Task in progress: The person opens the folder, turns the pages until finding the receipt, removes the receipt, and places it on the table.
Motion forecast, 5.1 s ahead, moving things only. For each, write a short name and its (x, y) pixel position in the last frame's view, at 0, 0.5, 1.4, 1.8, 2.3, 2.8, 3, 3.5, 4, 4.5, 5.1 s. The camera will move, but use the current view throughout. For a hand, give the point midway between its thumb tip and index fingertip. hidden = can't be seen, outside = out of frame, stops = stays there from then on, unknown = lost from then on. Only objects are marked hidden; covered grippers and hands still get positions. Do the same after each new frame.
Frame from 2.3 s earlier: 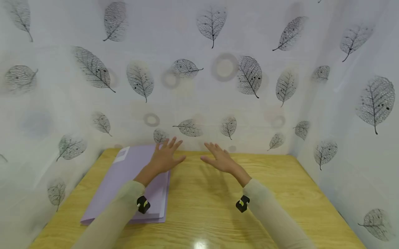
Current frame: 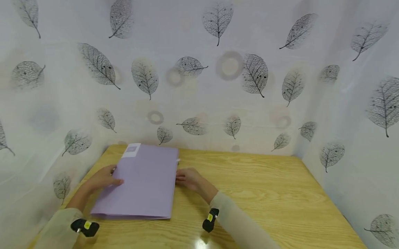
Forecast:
purple folder: (143, 180) (160, 179) (197, 180) (201, 180) (201, 179) stops
left hand: (118, 173) (135, 174) (173, 175) (177, 175) (179, 176) (187, 182) (192, 187) (204, 202) (210, 203) (215, 199) (219, 179)
right hand: (174, 174) (189, 170) (226, 174) (229, 177) (228, 178) stops

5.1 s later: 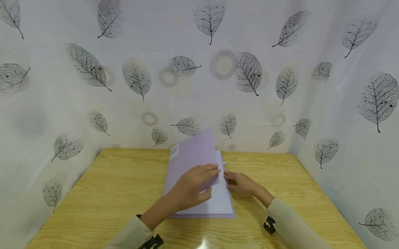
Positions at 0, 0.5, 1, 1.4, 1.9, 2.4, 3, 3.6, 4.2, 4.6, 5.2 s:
purple folder: (195, 178) (191, 181) (183, 180) (174, 180) (167, 182) stops
white top sheet with printed chart: (211, 194) (211, 194) (211, 194) (211, 194) (211, 194) (211, 194) (211, 194) (211, 194) (211, 194) (211, 194) (199, 173)
left hand: (215, 180) (192, 166) (149, 158) (121, 161) (110, 180) (119, 191) (123, 184) (151, 171) (182, 190) (182, 193) (183, 193)
right hand: (226, 181) (226, 181) (226, 181) (226, 181) (226, 181) (226, 181) (226, 181) (225, 180) (222, 165) (222, 161) (221, 162)

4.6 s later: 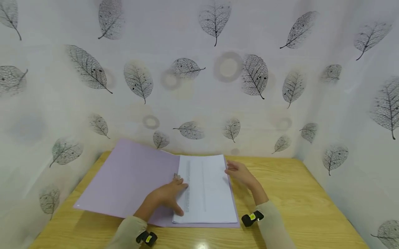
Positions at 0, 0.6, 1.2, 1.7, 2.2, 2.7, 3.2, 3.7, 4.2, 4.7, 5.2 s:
white top sheet with printed chart: (204, 187) (204, 188) (204, 186) (204, 186) (204, 186) (205, 186) (204, 184) (200, 183) (197, 182) (196, 181) (191, 182)
right hand: (226, 166) (225, 167) (225, 165) (225, 165) (222, 166) (215, 171) (207, 174) (203, 175) (200, 175) stops

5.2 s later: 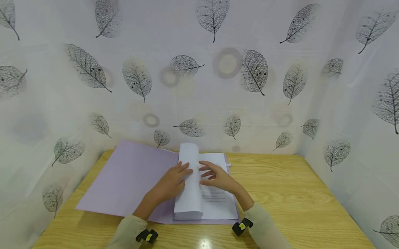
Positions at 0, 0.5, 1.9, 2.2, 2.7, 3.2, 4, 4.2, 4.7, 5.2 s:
white top sheet with printed chart: (191, 180) (187, 179) (180, 179) (179, 178) (183, 181) (181, 180) (162, 179) (160, 180) stops
white sheet with text paragraphs: (211, 190) (211, 190) (211, 190) (211, 190) (211, 190) (211, 190) (211, 190) (211, 190) (208, 183) (208, 183)
left hand: (189, 176) (188, 179) (187, 179) (190, 180) (196, 184) (197, 181) (183, 187) (180, 188) stops
right hand: (199, 172) (200, 173) (225, 162) (226, 164) (225, 167) (225, 167) (224, 167) (224, 167) (224, 163) (226, 162)

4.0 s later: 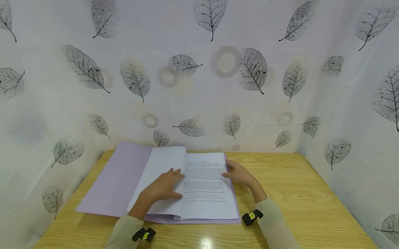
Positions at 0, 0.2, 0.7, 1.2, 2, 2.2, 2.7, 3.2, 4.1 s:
white sheet with text paragraphs: (205, 185) (205, 185) (205, 184) (205, 184) (204, 183) (203, 182) (204, 183) (199, 181) (193, 182)
left hand: (183, 187) (180, 188) (178, 189) (177, 188) (177, 189) (177, 189) (177, 189) (177, 189) (179, 174)
right hand: (224, 167) (224, 166) (224, 163) (226, 161) (224, 163) (220, 166) (210, 170) (202, 176) (196, 177)

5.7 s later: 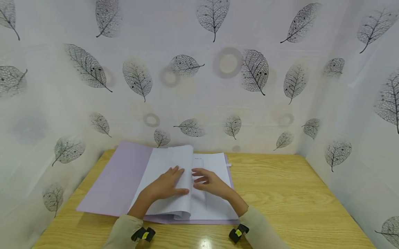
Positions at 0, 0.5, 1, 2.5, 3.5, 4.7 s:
white sheet with text paragraphs: (176, 181) (169, 180) (163, 181) (159, 183) stops
right hand: (192, 178) (191, 179) (199, 173) (224, 168) (223, 166) (223, 164)

